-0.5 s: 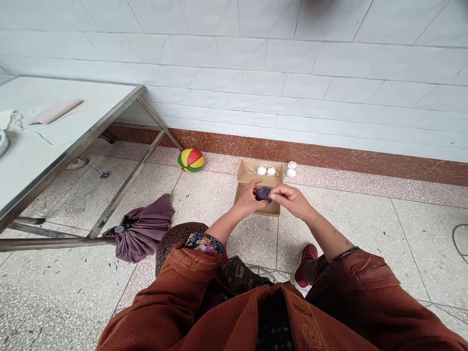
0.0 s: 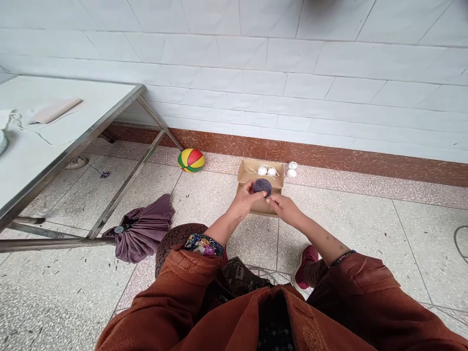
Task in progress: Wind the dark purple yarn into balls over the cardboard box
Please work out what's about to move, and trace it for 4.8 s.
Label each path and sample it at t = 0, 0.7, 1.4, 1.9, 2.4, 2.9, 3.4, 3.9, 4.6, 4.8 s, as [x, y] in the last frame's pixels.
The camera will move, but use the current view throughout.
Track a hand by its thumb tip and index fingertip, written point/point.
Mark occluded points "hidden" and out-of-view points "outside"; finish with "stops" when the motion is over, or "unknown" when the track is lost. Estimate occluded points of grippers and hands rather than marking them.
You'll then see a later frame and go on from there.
dark purple yarn ball: [263, 188] [273, 202] [260, 190] [277, 207] [265, 191] [268, 198] [271, 196] [264, 193] [259, 189] [270, 202]
left hand: [267, 193]/[264, 183] [272, 203]/[276, 186] [264, 192]/[261, 182] [274, 211]/[278, 188] [264, 195]/[268, 182] [269, 205]/[269, 181] [268, 200]/[275, 187] [265, 199]/[265, 181] [262, 193]/[262, 185] [271, 208]/[271, 185]
right hand: [266, 201]/[266, 206] [273, 189]/[274, 195] [265, 207]/[265, 211] [274, 190]/[276, 193] [268, 202]/[265, 202] [281, 195]/[281, 200] [275, 191]/[274, 196] [270, 203]/[270, 206] [265, 213]/[269, 218] [276, 197]/[277, 200]

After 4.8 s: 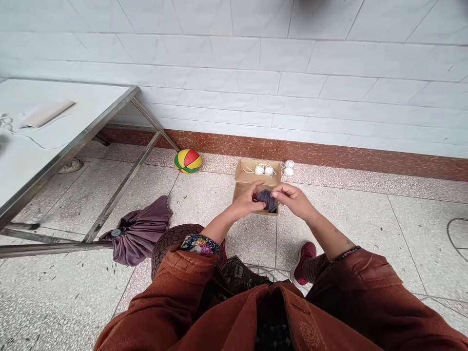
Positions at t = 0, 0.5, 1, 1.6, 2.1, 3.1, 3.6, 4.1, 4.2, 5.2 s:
dark purple yarn ball: [265, 200] [260, 187] [274, 205] [259, 190] [274, 208] [277, 208] [256, 189] [276, 207] [271, 199] [272, 194]
left hand: [267, 206]/[267, 183] [261, 192]/[262, 181] [271, 211]/[278, 183] [261, 196]/[263, 180] [268, 212]/[278, 185] [273, 215]/[278, 182] [261, 194]/[257, 184] [273, 216]/[281, 189] [270, 206]/[276, 189] [272, 199]/[277, 183]
right hand: [271, 194]/[272, 198] [265, 201]/[268, 208] [278, 189]/[279, 193] [267, 203]/[269, 206] [269, 192]/[270, 197] [274, 190]/[275, 195] [266, 208]/[269, 212] [274, 192]/[274, 197] [274, 192]/[276, 198] [278, 193]/[273, 195]

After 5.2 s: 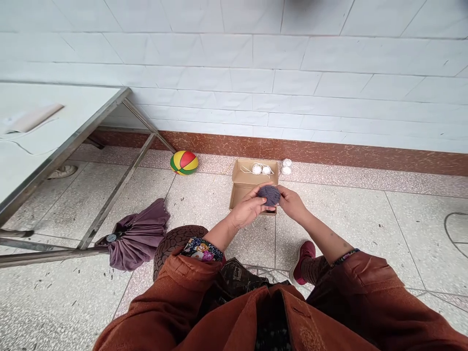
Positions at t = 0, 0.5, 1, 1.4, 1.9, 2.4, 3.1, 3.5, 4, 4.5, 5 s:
dark purple yarn ball: [268, 196] [267, 190] [272, 189] [272, 213] [255, 224] [250, 228] [231, 231] [236, 220] [252, 236] [252, 231] [247, 235]
left hand: [268, 201]/[273, 184] [273, 195]/[268, 185] [272, 189]/[271, 183] [277, 217]/[273, 205] [255, 227]/[254, 216] [247, 232]/[253, 219] [227, 237]/[234, 221] [241, 224]/[237, 208] [249, 244]/[254, 223] [256, 240]/[254, 217] [251, 242]/[245, 220]
right hand: [275, 193]/[270, 196] [276, 199]/[275, 202] [275, 197]/[271, 198] [281, 205]/[279, 210] [255, 245]/[256, 250] [260, 225]/[261, 230] [242, 219]/[245, 223] [238, 244]/[237, 246] [260, 230]/[254, 232] [255, 227]/[252, 228] [251, 257]/[251, 260]

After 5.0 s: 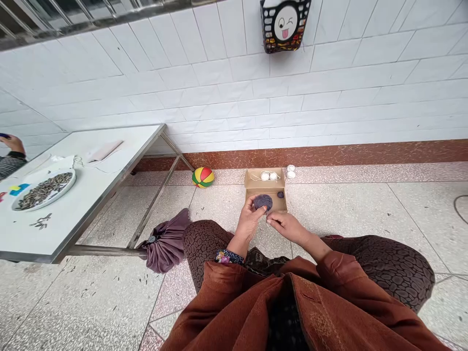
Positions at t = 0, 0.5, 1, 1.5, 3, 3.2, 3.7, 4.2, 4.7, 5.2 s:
dark purple yarn ball: [263, 204] [270, 210] [270, 211] [261, 206] [265, 209] [264, 210] [274, 215] [269, 215] [269, 214] [278, 222]
left hand: [266, 207]/[260, 195] [271, 216]/[266, 196] [274, 218]/[265, 197] [263, 208]/[254, 196] [268, 213]/[264, 202] [271, 216]/[263, 203] [271, 216]/[275, 208] [275, 223]/[269, 204] [272, 219]/[270, 205] [280, 230]/[276, 207]
right hand: [268, 221]/[268, 226] [269, 200]/[269, 204] [269, 204]/[268, 207] [268, 231]/[268, 235] [273, 223]/[274, 229] [270, 224]/[270, 226] [277, 216]/[278, 222] [276, 212]/[275, 216] [272, 225]/[272, 229] [273, 205]/[274, 210]

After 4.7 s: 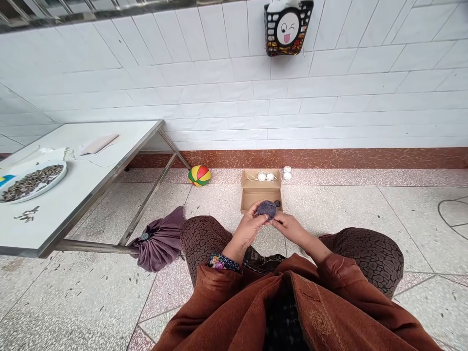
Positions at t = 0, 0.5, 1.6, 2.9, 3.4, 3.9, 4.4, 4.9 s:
dark purple yarn ball: [266, 211] [275, 218] [272, 215] [262, 212] [265, 212] [268, 218] [261, 212] [264, 218]
left hand: [270, 215]/[268, 202] [277, 226]/[274, 204] [271, 218]/[269, 205] [266, 214]/[263, 204] [264, 216]/[265, 205] [270, 224]/[270, 211] [261, 215]/[261, 208] [268, 225]/[262, 204]
right hand: [269, 222]/[268, 227] [271, 202]/[272, 208] [272, 208]/[272, 214] [269, 224]/[268, 227] [269, 212]/[270, 218] [269, 210]/[270, 214] [270, 222]/[270, 226] [266, 212]/[264, 214]

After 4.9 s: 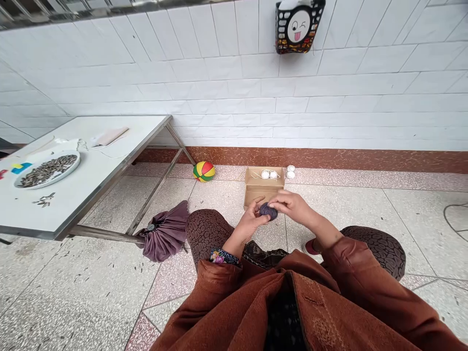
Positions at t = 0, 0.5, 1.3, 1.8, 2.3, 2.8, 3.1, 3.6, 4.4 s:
dark purple yarn ball: [268, 212] [265, 206] [271, 213] [263, 206] [274, 215] [267, 210] [265, 212] [268, 211] [276, 221]
left hand: [272, 217]/[266, 198] [264, 209]/[264, 200] [272, 221]/[273, 204] [265, 213]/[262, 198] [273, 213]/[276, 205] [266, 213]/[268, 201] [269, 220]/[266, 200] [269, 220]/[271, 202] [276, 231]/[278, 207]
right hand: [270, 204]/[268, 207] [269, 220]/[268, 224] [275, 209]/[277, 214] [275, 219]/[276, 224] [272, 204]/[271, 207] [273, 215]/[275, 221] [271, 218]/[272, 223] [274, 213]/[275, 218] [274, 206]/[275, 211]

